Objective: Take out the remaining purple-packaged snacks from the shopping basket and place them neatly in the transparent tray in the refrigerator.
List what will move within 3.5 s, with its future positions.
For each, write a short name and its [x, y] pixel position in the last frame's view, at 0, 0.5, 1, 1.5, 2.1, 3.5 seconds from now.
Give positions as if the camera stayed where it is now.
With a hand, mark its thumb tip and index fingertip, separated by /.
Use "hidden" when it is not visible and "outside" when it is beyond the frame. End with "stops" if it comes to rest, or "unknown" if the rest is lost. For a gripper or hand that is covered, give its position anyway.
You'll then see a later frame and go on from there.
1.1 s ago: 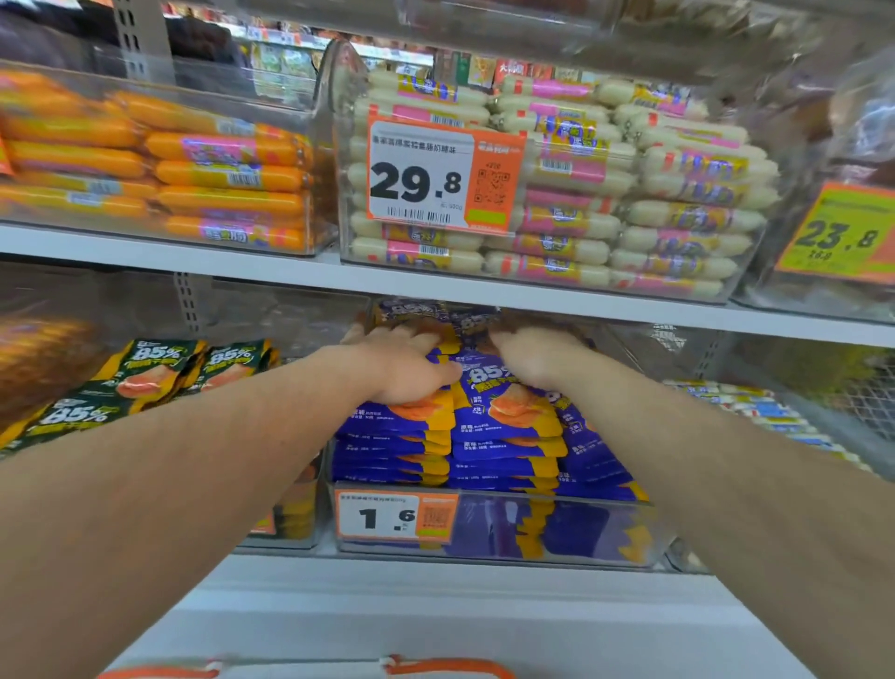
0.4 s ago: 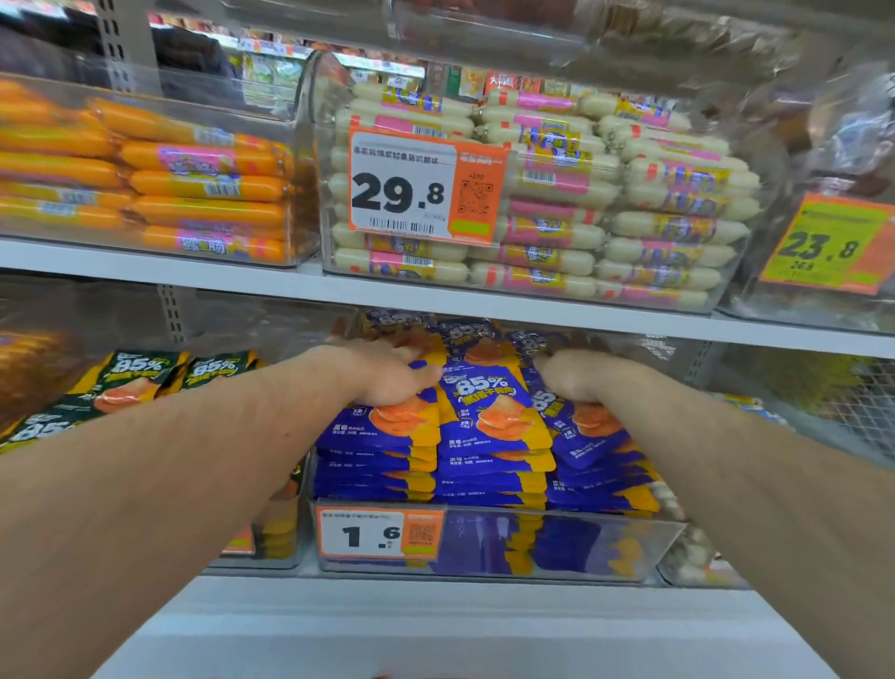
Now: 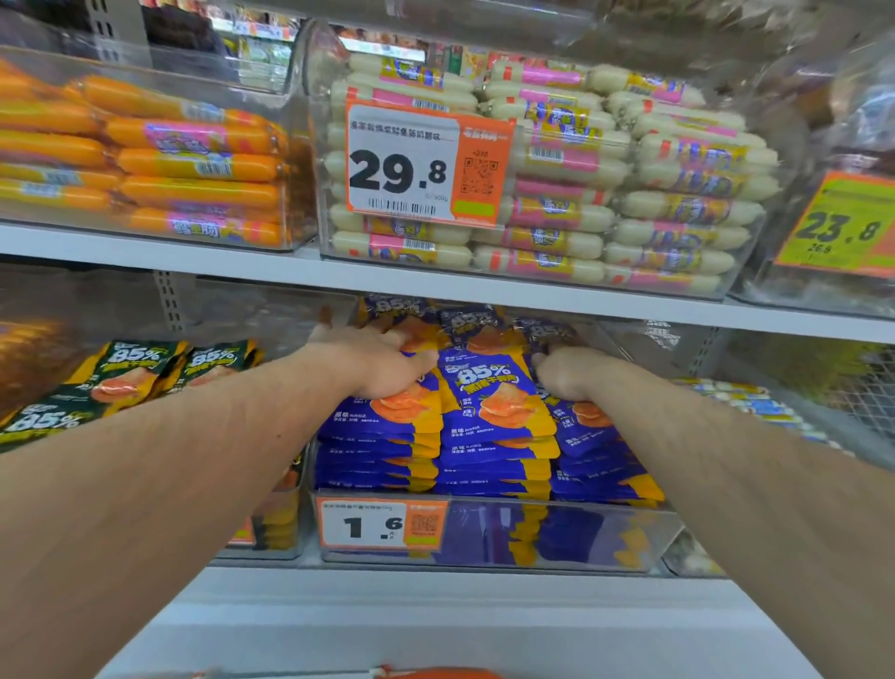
left hand: [437, 348]/[416, 321] [351, 351]/[332, 329] [168, 455]/[178, 459] [106, 449]/[97, 424] [144, 395]/[140, 360] [94, 446]/[104, 403]
right hand: [552, 358]/[552, 350] [460, 339]/[481, 356] [206, 448]/[204, 478] [238, 400]/[260, 405] [205, 381]/[227, 379] [233, 447]/[279, 422]

